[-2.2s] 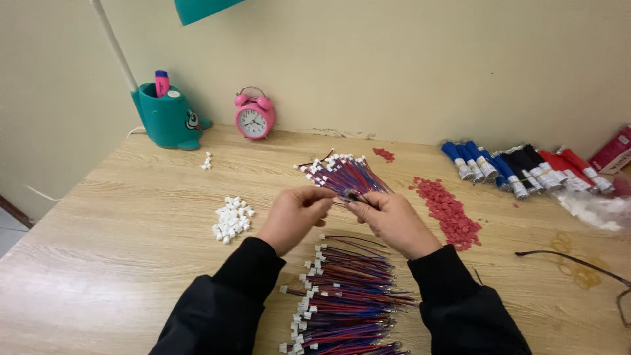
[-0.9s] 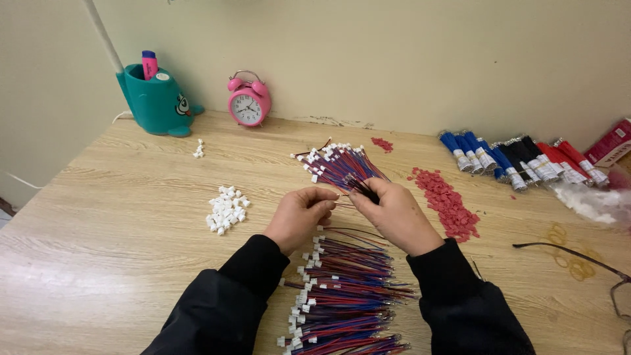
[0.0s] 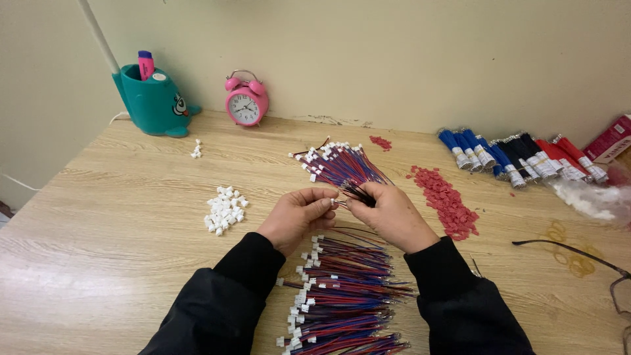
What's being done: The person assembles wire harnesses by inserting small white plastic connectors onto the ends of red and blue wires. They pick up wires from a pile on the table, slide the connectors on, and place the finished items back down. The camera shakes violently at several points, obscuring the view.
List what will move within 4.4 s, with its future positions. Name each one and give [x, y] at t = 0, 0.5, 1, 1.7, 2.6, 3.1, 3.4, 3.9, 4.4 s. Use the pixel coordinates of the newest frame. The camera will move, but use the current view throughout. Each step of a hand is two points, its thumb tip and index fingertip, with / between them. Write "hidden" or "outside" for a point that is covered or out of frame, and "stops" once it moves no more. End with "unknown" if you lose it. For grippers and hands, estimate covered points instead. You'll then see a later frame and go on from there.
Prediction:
bundle of black wires: [362, 196] [361, 197] [360, 196] [358, 196] [395, 163] [380, 172] [378, 173] stops
red and blue wire harness with white connector: [339, 203] [339, 203] [338, 201] [339, 205] [351, 228] stops
left hand: [331, 202]/[336, 196] [332, 204]/[337, 197] [329, 202]/[334, 195] [333, 204]/[336, 197] [317, 183]/[315, 171] [319, 186]/[321, 180] [312, 181]/[313, 176] [324, 186]/[321, 183] [326, 187]/[329, 183]
right hand: [351, 206]/[350, 201] [349, 205]/[349, 201] [346, 202]/[343, 197] [347, 205]/[347, 203] [390, 166]/[381, 171] [376, 175]/[373, 189] [374, 176]/[369, 184] [373, 177]/[368, 183] [369, 179]/[364, 183]

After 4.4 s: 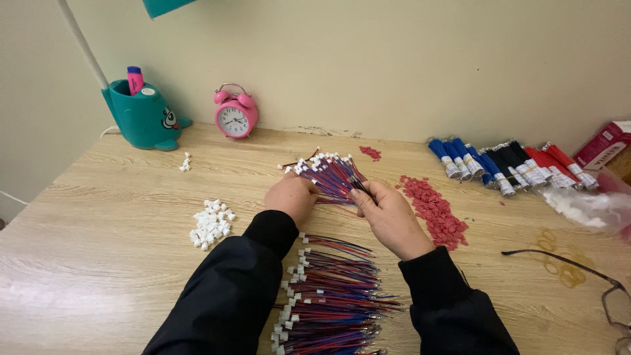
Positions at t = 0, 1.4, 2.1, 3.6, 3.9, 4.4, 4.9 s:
bundle of black wires: [361, 187] [352, 201] [351, 202] [372, 178] [364, 182] [360, 185] [354, 202]
red and blue wire harness with white connector: [331, 201] [327, 207] [328, 211] [337, 242] stops
red and blue wire harness with white connector: hidden hidden hidden hidden [321, 184] [319, 181] [333, 202]
left hand: [314, 198]/[317, 194] [317, 206]/[323, 199] [319, 211]/[326, 205] [298, 195]/[305, 186] [296, 194]/[306, 192] [297, 180]/[299, 178] [328, 205]/[331, 198]
right hand: [354, 190]/[350, 194] [335, 208]/[338, 203] [337, 211]/[341, 209] [365, 177]/[359, 194] [360, 184]/[354, 197] [353, 190]/[347, 191] [339, 207]/[339, 208]

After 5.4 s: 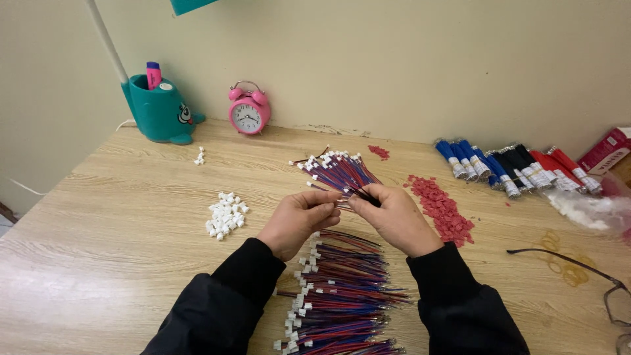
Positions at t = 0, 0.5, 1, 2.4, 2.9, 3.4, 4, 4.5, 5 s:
bundle of black wires: [368, 198] [364, 199] [362, 199] [404, 164] [399, 167] [385, 188] [358, 198] [363, 202] [362, 200]
red and blue wire harness with white connector: [342, 202] [340, 204] [339, 203] [348, 237] stops
red and blue wire harness with white connector: hidden hidden hidden [340, 196] [359, 197] [351, 186] [339, 200] [340, 206] [340, 208]
left hand: [332, 207]/[337, 197] [331, 206]/[337, 195] [331, 205]/[334, 193] [318, 212]/[319, 206] [346, 195]/[349, 194] [341, 183]/[343, 180] [333, 202]/[334, 201] stops
right hand: [350, 202]/[349, 201] [349, 202]/[349, 204] [351, 202]/[350, 204] [395, 166]/[388, 179] [394, 170]/[387, 181] [370, 190]/[370, 197] [346, 205]/[346, 212] [345, 205]/[344, 206] [345, 205]/[346, 203]

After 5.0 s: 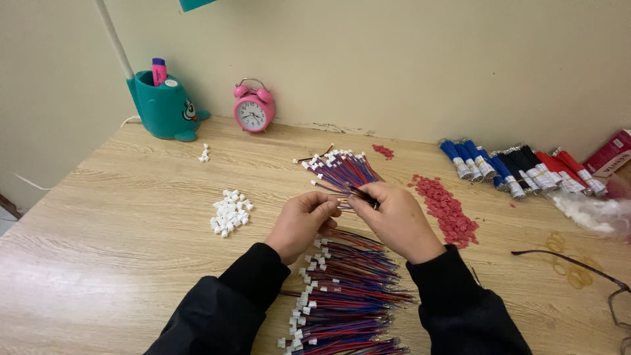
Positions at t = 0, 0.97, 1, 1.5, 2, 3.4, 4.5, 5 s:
bundle of black wires: [367, 198] [360, 201] [360, 201] [401, 169] [395, 168] [370, 199] [361, 200] [359, 200]
red and blue wire harness with white connector: [344, 206] [343, 205] [343, 205] [355, 235] [352, 234] [352, 234] hidden hidden
left hand: [335, 203]/[339, 202] [336, 201]/[342, 202] [336, 201]/[342, 202] [339, 229]/[339, 230] [316, 195]/[314, 190] [333, 207]/[338, 198] [334, 204]/[338, 196] [334, 202]/[338, 196]
right hand: [350, 202]/[350, 200] [347, 207]/[350, 207] [347, 207]/[349, 208] [389, 172]/[385, 189] [389, 171]/[383, 178] [355, 203]/[354, 202] [350, 207]/[352, 205] [350, 207]/[353, 204]

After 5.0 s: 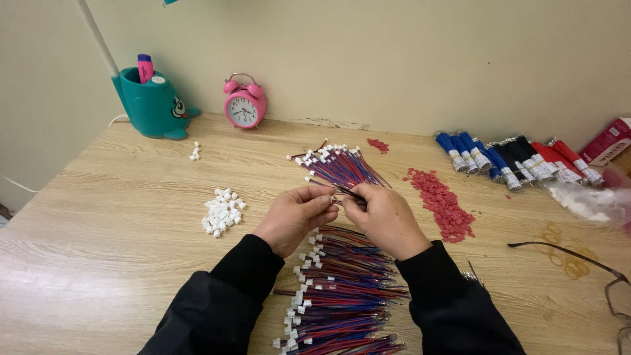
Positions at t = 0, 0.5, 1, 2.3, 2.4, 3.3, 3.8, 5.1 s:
bundle of black wires: [354, 196] [355, 196] [354, 197] [388, 163] [396, 160] [425, 180] [352, 178] [340, 195]
red and blue wire harness with white connector: [337, 201] [338, 204] [334, 202] [345, 217] [355, 235] [357, 242] [343, 236] hidden
left hand: [328, 198]/[332, 192] [328, 201]/[332, 194] [325, 200]/[331, 193] [327, 218]/[330, 209] [328, 228]/[333, 221] [355, 262]/[354, 241] [314, 193]/[315, 188] [328, 195]/[330, 190]
right hand: [344, 204]/[348, 200] [346, 205]/[349, 203] [342, 203]/[345, 202] [375, 168]/[369, 188] [382, 162]/[381, 186] [425, 148]/[417, 153] [351, 179]/[344, 182] [339, 201]/[336, 201]

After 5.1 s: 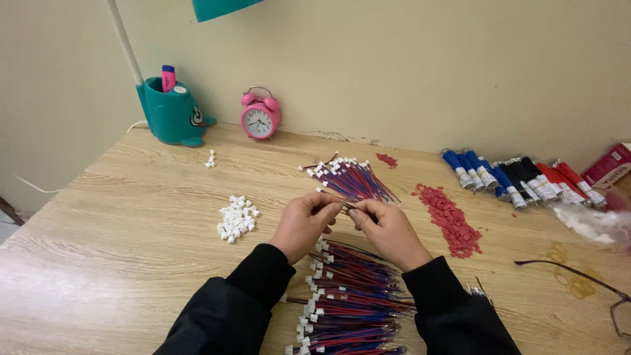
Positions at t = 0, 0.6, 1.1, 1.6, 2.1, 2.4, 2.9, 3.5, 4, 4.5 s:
bundle of black wires: [352, 207] [351, 211] [362, 210] [364, 209] [365, 210] [365, 211] [366, 211] [363, 213] [359, 213] [408, 180]
red and blue wire harness with white connector: [343, 207] [343, 210] [344, 213] [344, 213] [344, 212] [343, 212] [345, 210] [344, 214] [345, 217] [359, 248]
left hand: [340, 207]/[342, 202] [339, 211]/[340, 209] [339, 212]/[341, 214] [336, 211]/[339, 210] [333, 211]/[338, 205] [333, 212]/[340, 205] [335, 213]/[340, 207] [336, 215]/[341, 208] [338, 215]/[344, 209] [333, 243]/[338, 237]
right hand: [352, 212]/[348, 213] [350, 215]/[347, 220] [349, 215]/[347, 210] [353, 214]/[352, 212] [352, 218]/[353, 213] [353, 215]/[350, 213] [354, 213]/[350, 211] [353, 216]/[349, 213] [351, 216]/[351, 217] [397, 183]/[395, 200]

